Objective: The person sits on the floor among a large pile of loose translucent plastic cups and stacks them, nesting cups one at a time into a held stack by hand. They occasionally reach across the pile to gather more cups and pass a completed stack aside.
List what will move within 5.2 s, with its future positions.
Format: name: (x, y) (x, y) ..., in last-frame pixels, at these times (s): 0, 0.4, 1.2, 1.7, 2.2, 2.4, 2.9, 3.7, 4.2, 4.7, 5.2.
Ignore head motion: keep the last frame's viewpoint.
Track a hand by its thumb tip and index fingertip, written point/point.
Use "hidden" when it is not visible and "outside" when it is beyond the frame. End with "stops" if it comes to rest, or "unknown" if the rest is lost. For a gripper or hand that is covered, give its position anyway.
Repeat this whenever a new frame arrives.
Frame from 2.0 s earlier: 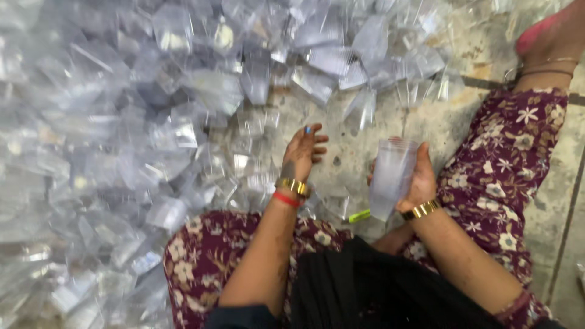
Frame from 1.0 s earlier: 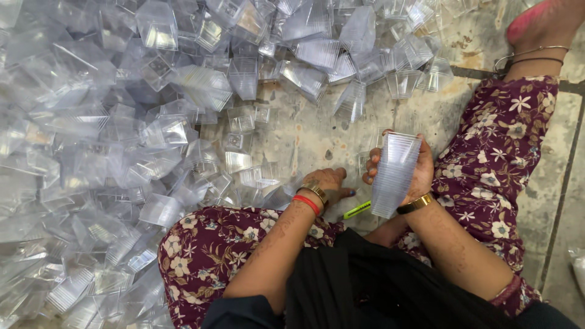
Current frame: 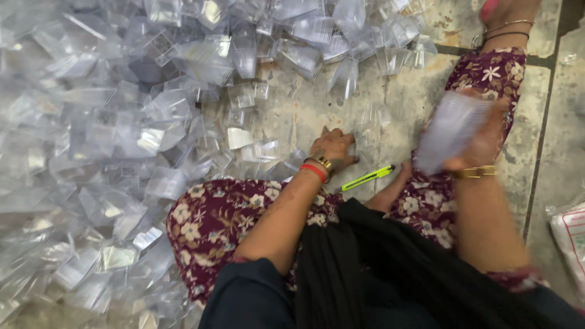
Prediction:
tall stack of clear plastic cups: (450, 133) (480, 165) (536, 227) stops
stack of clear plastic cups: hidden hidden (359, 161) (376, 137) (386, 131) (384, 138) (350, 161) (358, 135) (358, 142) (361, 133) (353, 138)
left hand: (355, 159)/(351, 140) (330, 169)/(332, 156) (314, 127)/(313, 119) (384, 35)/outside (340, 82)/(339, 55) (320, 115)/(321, 92) (341, 165)/(337, 137) (344, 136)/(337, 126) (325, 122)/(325, 120) (323, 130)/(316, 126) (329, 126)/(334, 121)
right hand: (494, 105)/(457, 104) (495, 213)/(505, 200) (353, 172)/(353, 145) (366, 131)/(365, 125) (376, 128)/(380, 117) (378, 139)/(384, 123) (352, 173)/(345, 147) (351, 148)/(352, 122) (355, 139)/(355, 118) (363, 127)/(361, 113) (350, 141)/(348, 123)

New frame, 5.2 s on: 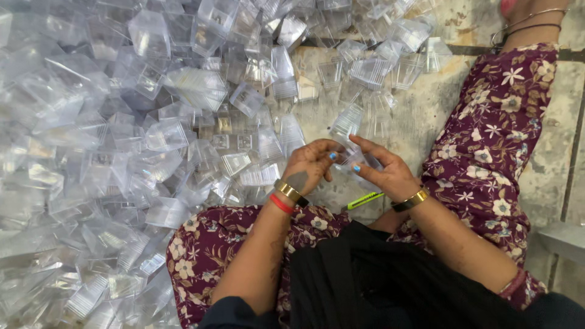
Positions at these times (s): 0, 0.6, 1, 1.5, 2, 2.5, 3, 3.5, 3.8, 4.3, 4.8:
stack of clear plastic cups: (360, 165) (360, 160) (360, 158) (368, 157) (365, 159) (368, 174) (378, 160) (371, 149) (372, 155) (372, 156) (368, 159)
few nested ribbed clear cups: (346, 120) (346, 120) (346, 120) (346, 120) (346, 120) (346, 120) (350, 121) (365, 141) hidden hidden hidden
left hand: (333, 153)/(339, 147) (343, 159)/(349, 154) (333, 149)/(342, 145) (311, 134)/(318, 126) (313, 132)/(321, 126) (349, 160)/(356, 155) (350, 147)/(338, 123) (352, 142)/(356, 149) (352, 149)/(351, 145) (335, 132)/(339, 133) (344, 142)/(344, 138)
right hand: (358, 168)/(354, 148) (359, 167)/(356, 140) (362, 165)/(359, 140) (369, 159)/(368, 130) (370, 163)/(369, 133) (359, 169)/(357, 146) (381, 143)/(383, 127) (368, 161)/(368, 136) (367, 162)/(369, 132) (370, 158)/(371, 130) (364, 161)/(366, 134)

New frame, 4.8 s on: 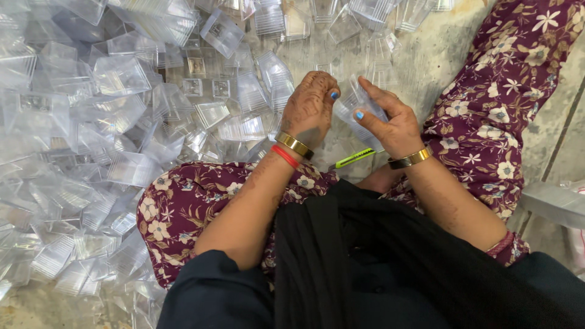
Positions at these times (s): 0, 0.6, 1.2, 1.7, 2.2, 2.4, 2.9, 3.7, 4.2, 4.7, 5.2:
stack of clear plastic cups: (362, 114) (362, 110) (362, 110) (367, 116) (375, 100) (377, 106) (372, 117) (371, 120) (370, 117) (366, 116) (371, 113)
left hand: (337, 94)/(337, 89) (334, 87)/(336, 84) (335, 88)/(336, 84) (346, 89)/(346, 78) (315, 20)/(306, 8) (252, 29)/outside (274, 54)/(282, 39) (277, 44)/(277, 31) (297, 62)/(293, 47) (339, 104)/(338, 92) (323, 93)/(329, 65)
right hand: (357, 116)/(362, 85) (361, 114)/(364, 85) (357, 114)/(362, 82) (375, 107)/(370, 88) (376, 94)/(365, 78) (384, 94)/(369, 76) (382, 107)/(365, 88) (376, 109)/(362, 90) (372, 112)/(365, 89) (359, 126)/(364, 92) (368, 114)/(376, 73)

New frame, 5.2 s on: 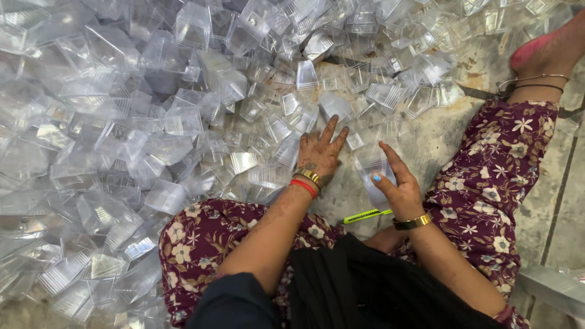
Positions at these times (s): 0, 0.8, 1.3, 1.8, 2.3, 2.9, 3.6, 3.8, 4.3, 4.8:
stack of clear plastic cups: (377, 178) (376, 174) (378, 175) (379, 178) (373, 178) (380, 192) (379, 193) (380, 193) (387, 194) (371, 186)
left hand: (336, 156)/(343, 135) (340, 159)/(331, 123) (326, 134)/(320, 130) (333, 137)/(335, 125) (351, 146)/(353, 137) (333, 147)/(328, 128) (332, 148)/(328, 133) (333, 147)/(328, 135) (334, 148)/(328, 126) (356, 160)/(350, 130)
right hand: (374, 179)/(383, 146) (375, 174)/(384, 143) (377, 175)/(386, 145) (375, 175)/(382, 150) (378, 178)/(379, 151) (400, 168)/(383, 152) (403, 166)/(382, 156) (404, 165)/(382, 157) (411, 163)/(388, 160) (371, 180)/(372, 156)

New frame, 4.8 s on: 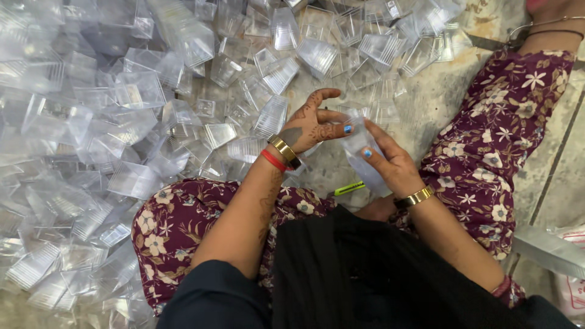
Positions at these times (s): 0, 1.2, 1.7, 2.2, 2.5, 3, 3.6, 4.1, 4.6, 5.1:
stack of clear plastic cups: (365, 155) (386, 140) (374, 158) (484, 163) (505, 196) (532, 239) stops
short stack of clear plastic cups: hidden hidden hidden hidden hidden (327, 198) (360, 190) (358, 164) (367, 183) (364, 178)
left hand: (350, 131)/(343, 95) (339, 109)/(332, 106) (355, 122)/(354, 111) (326, 117)/(315, 92) (311, 155)/(304, 130) (330, 222)/(324, 174) (347, 192)/(343, 155) (325, 157)/(324, 153) (312, 135)/(312, 134) (296, 96)/(275, 73)
right hand: (367, 151)/(367, 124) (399, 123)/(394, 105) (377, 147)/(381, 117) (544, 171)/(498, 147) (496, 246)/(510, 236) (462, 214)/(473, 195) (351, 203)/(351, 171) (357, 182)/(358, 149) (369, 167)/(375, 155) (350, 173)/(350, 145)

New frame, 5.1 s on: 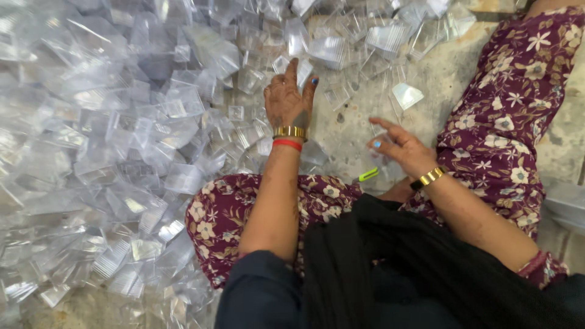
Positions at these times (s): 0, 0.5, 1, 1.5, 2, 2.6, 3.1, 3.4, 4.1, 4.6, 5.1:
short stack of clear plastic cups: (388, 151) (387, 154) (389, 155) (377, 135) (399, 147) (391, 141) (392, 135) (386, 140) (399, 150) (406, 166) (400, 162)
left hand: (317, 83)/(296, 66) (316, 95)/(304, 87) (315, 91)/(309, 78) (360, 116)/(362, 107) (344, 103)/(347, 92) (303, 91)/(286, 84) (314, 84)/(318, 68) (371, 118)/(375, 110) (310, 40)/(311, 11) (349, 127)/(349, 120) (332, 119)/(333, 112)
right hand: (373, 147)/(370, 122) (376, 145)/(371, 125) (375, 147)/(372, 124) (381, 140)/(385, 120) (398, 119)/(394, 117) (387, 137)/(386, 113) (390, 133)/(391, 107) (381, 141)/(378, 115) (387, 139)/(385, 113) (398, 153)/(395, 125) (396, 144)/(387, 124)

